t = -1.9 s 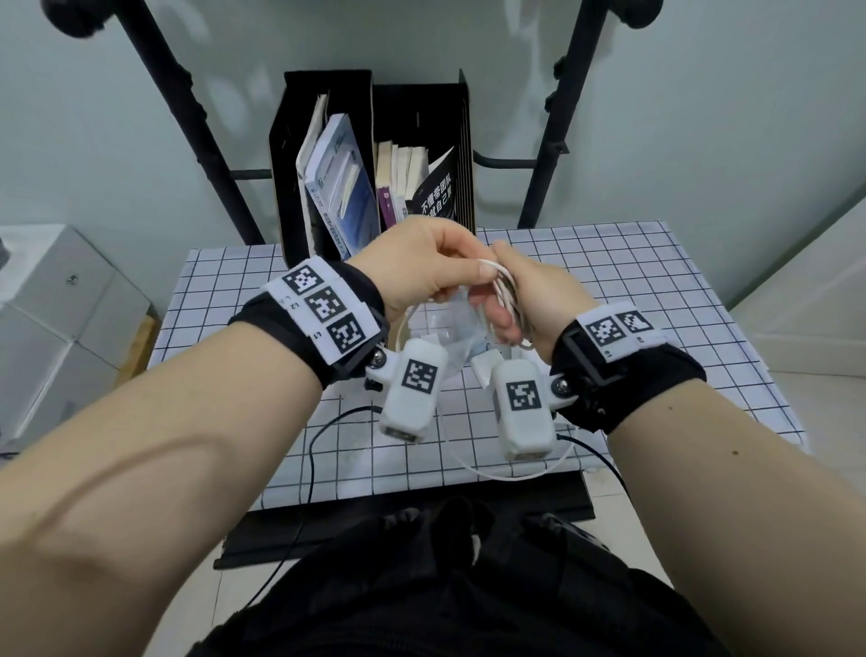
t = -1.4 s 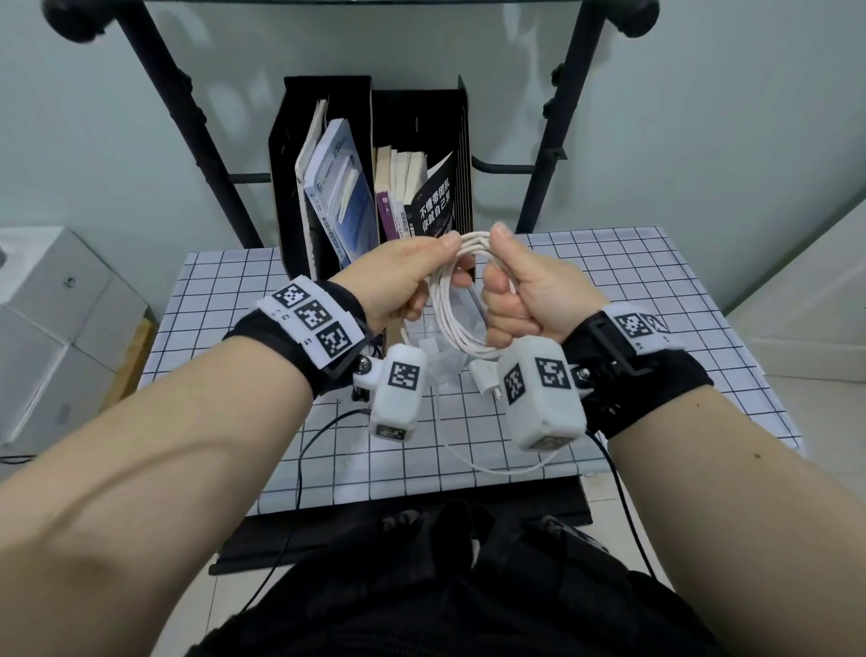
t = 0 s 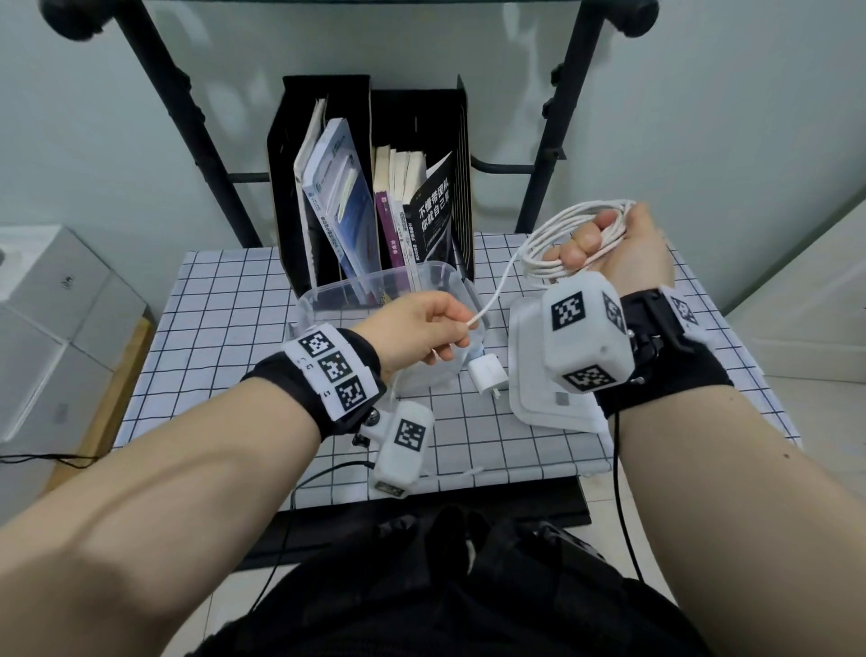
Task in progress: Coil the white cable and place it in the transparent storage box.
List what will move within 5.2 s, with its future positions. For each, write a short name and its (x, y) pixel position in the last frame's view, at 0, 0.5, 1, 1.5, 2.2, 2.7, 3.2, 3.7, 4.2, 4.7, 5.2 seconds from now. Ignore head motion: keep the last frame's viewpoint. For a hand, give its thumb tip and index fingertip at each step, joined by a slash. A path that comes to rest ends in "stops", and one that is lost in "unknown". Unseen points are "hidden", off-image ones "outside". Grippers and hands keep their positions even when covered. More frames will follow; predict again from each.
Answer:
white cable: (575, 241) (553, 245) (517, 259) (497, 321) (473, 322) (472, 292) (468, 283) (488, 251) (522, 230) (512, 239) (485, 242)
left hand: (461, 331)/(473, 328) (488, 333)/(504, 319) (498, 330)/(512, 319) (488, 290)/(484, 275) (463, 263)/(467, 267) (450, 232)/(474, 258) (452, 215)/(456, 246) (442, 221)/(470, 248) (455, 295)/(476, 291) (467, 288)/(479, 283) (460, 293)/(463, 287)
right hand: (633, 209)/(609, 228) (548, 218)/(542, 225) (483, 254)/(482, 274) (485, 249)/(470, 313) (482, 258)/(485, 306) (500, 230)/(491, 275) (491, 231)/(463, 258) (539, 193)/(522, 232) (588, 185)/(562, 219) (578, 205)/(549, 232) (550, 198)/(527, 231)

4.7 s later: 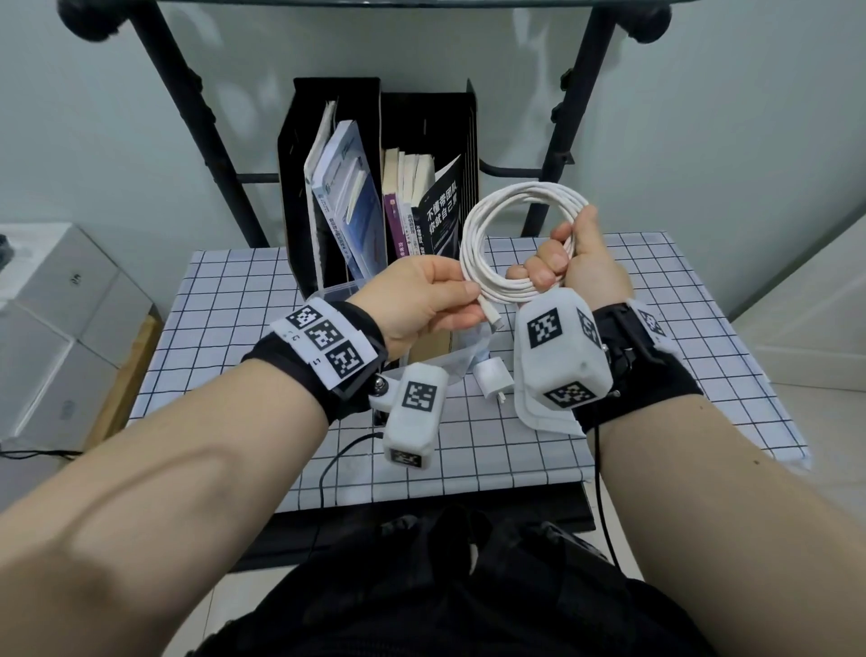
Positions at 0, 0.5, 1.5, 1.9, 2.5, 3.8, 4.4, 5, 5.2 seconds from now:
white cable: (522, 244) (495, 246) (482, 267) (477, 271) (481, 271) (508, 271) (502, 271) (486, 279) (484, 280)
left hand: (477, 291)/(489, 287) (469, 296)/(472, 290) (474, 266)/(479, 251) (461, 291)/(463, 260) (482, 293)/(478, 267) (425, 296)/(433, 301) (462, 247)/(490, 290) (461, 278)/(469, 273) (474, 286)/(462, 275)
right hand: (589, 211)/(560, 238) (561, 204)/(538, 236) (530, 220)/(507, 246) (517, 220)/(495, 246) (530, 216)/(505, 250) (568, 212)/(537, 242) (556, 214)/(524, 240) (516, 250)/(508, 259) (514, 248)/(507, 259)

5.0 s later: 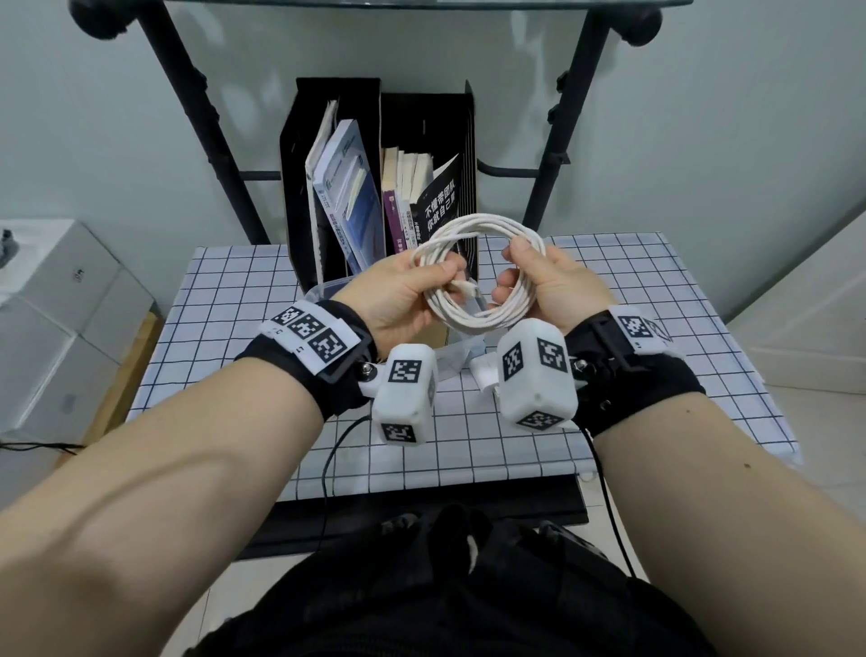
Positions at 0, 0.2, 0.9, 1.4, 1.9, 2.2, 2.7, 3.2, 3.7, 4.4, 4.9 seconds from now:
white cable: (480, 271) (479, 272) (493, 272) (514, 265) (490, 257) (471, 261) (458, 261) (406, 264) (371, 288) (361, 315) (370, 325)
brown cardboard divider: (433, 335) (433, 335) (433, 335) (433, 335) (433, 335) (433, 335) (433, 335) (433, 335) hidden hidden (421, 315)
left hand: (457, 269)/(464, 264) (469, 277)/(457, 266) (461, 295)/(456, 311) (454, 278)/(467, 288) (468, 263)/(478, 267) (474, 306)/(470, 294) (453, 308)/(441, 271) (399, 309)/(382, 248) (353, 311)/(350, 282) (356, 325)/(355, 300) (369, 335)/(368, 310)
right hand: (510, 243)/(503, 252) (508, 241)/(502, 252) (519, 240)/(515, 251) (549, 229)/(538, 245) (521, 241)/(502, 263) (488, 240)/(464, 269) (453, 282)/(452, 280) (417, 277)/(411, 273) (381, 303)/(376, 315) (410, 285)/(398, 312) (449, 273)/(448, 292)

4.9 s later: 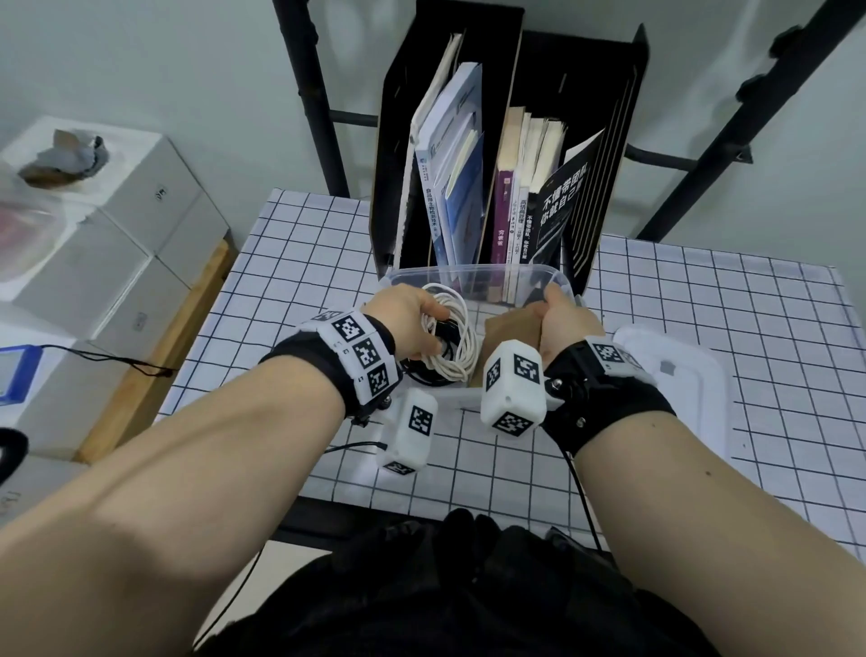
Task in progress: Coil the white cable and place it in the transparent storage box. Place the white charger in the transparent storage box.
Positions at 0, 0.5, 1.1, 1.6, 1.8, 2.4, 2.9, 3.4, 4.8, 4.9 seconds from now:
white cable: (448, 333) (448, 331) (444, 335) (444, 334) (446, 340) (448, 342) (451, 347) (438, 338) (467, 389) (467, 389)
brown cardboard divider: (510, 332) (488, 325) (482, 330) (483, 331) (484, 328) (475, 329) (474, 327) (474, 332) hidden hidden
left hand: (445, 347)/(448, 314) (436, 339)/(436, 313) (430, 327)/(437, 310) (434, 337)/(432, 343) (439, 347)/(434, 352) (440, 336)/(445, 340) (440, 327)/(458, 324) (466, 355)/(468, 367) (523, 340)/(529, 351) (553, 347)/(564, 357)
right hand: (556, 287)/(545, 305) (499, 282)/(480, 313) (467, 317)/(477, 303) (466, 318)/(457, 320) (472, 318)/(465, 323) (467, 319)/(467, 322) (465, 321)/(466, 321) (477, 316)/(480, 315) (582, 325)/(566, 339) (613, 332)/(598, 344)

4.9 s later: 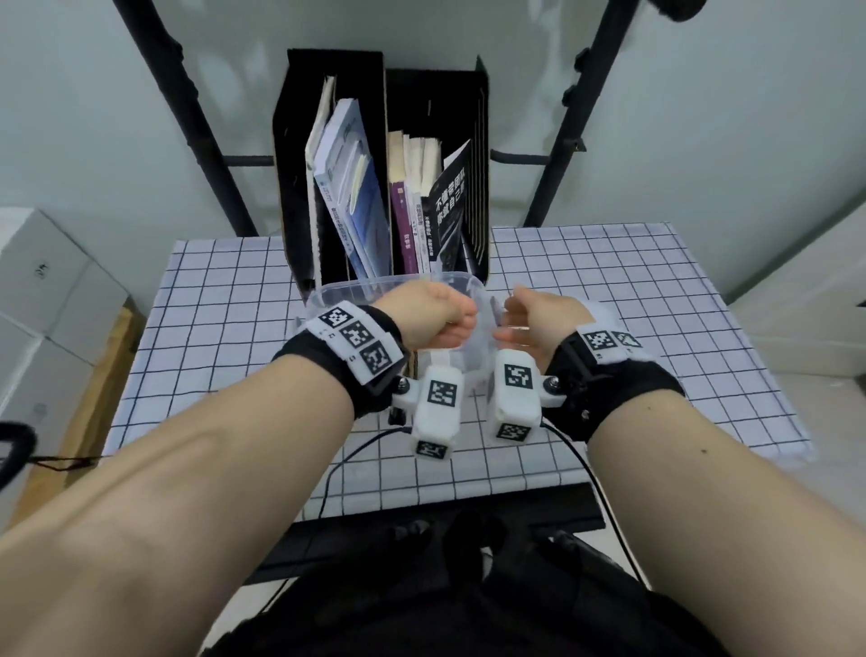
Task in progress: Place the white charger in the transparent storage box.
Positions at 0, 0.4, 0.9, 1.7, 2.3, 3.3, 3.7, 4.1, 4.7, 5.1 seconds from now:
white charger: hidden hidden (503, 369) (507, 362) (509, 356) (465, 306) (439, 316) hidden hidden hidden
left hand: (468, 315)/(477, 318) (523, 312)/(539, 307) (467, 306)/(487, 295) (436, 321)/(452, 311) (435, 317)/(450, 310) (411, 319)/(428, 308) (389, 318)/(403, 307) (371, 318)/(382, 307) (352, 312)/(366, 302) (360, 310)/(376, 299)
right hand: (512, 294)/(504, 307) (574, 326)/(562, 333) (520, 372)/(513, 346) (495, 372)/(506, 353) (500, 367)/(511, 372) (462, 296)/(472, 286) (439, 301)/(436, 295) (432, 333)/(441, 329) (433, 332)/(442, 337) (427, 329)/(435, 324)

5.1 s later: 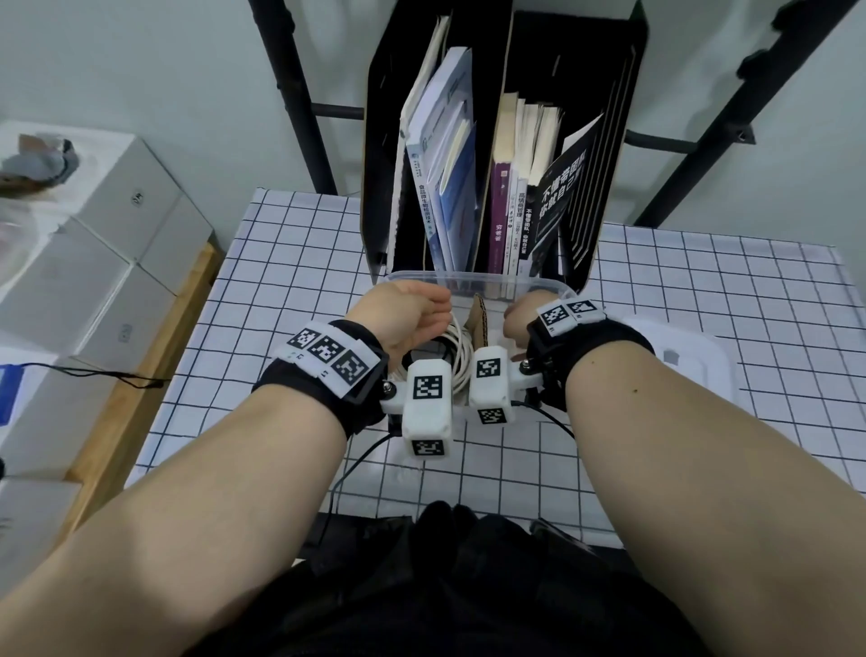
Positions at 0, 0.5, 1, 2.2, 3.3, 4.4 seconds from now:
left hand: (431, 310)/(451, 300) (492, 317)/(510, 310) (539, 329)/(561, 320) (521, 332)/(545, 322) (521, 344)/(545, 336) (518, 361)/(538, 353)
right hand: (499, 334)/(508, 327) (550, 323)/(544, 298) (600, 326)/(595, 327) (588, 378)/(568, 352) (581, 403)/(569, 392) (542, 436)/(553, 418)

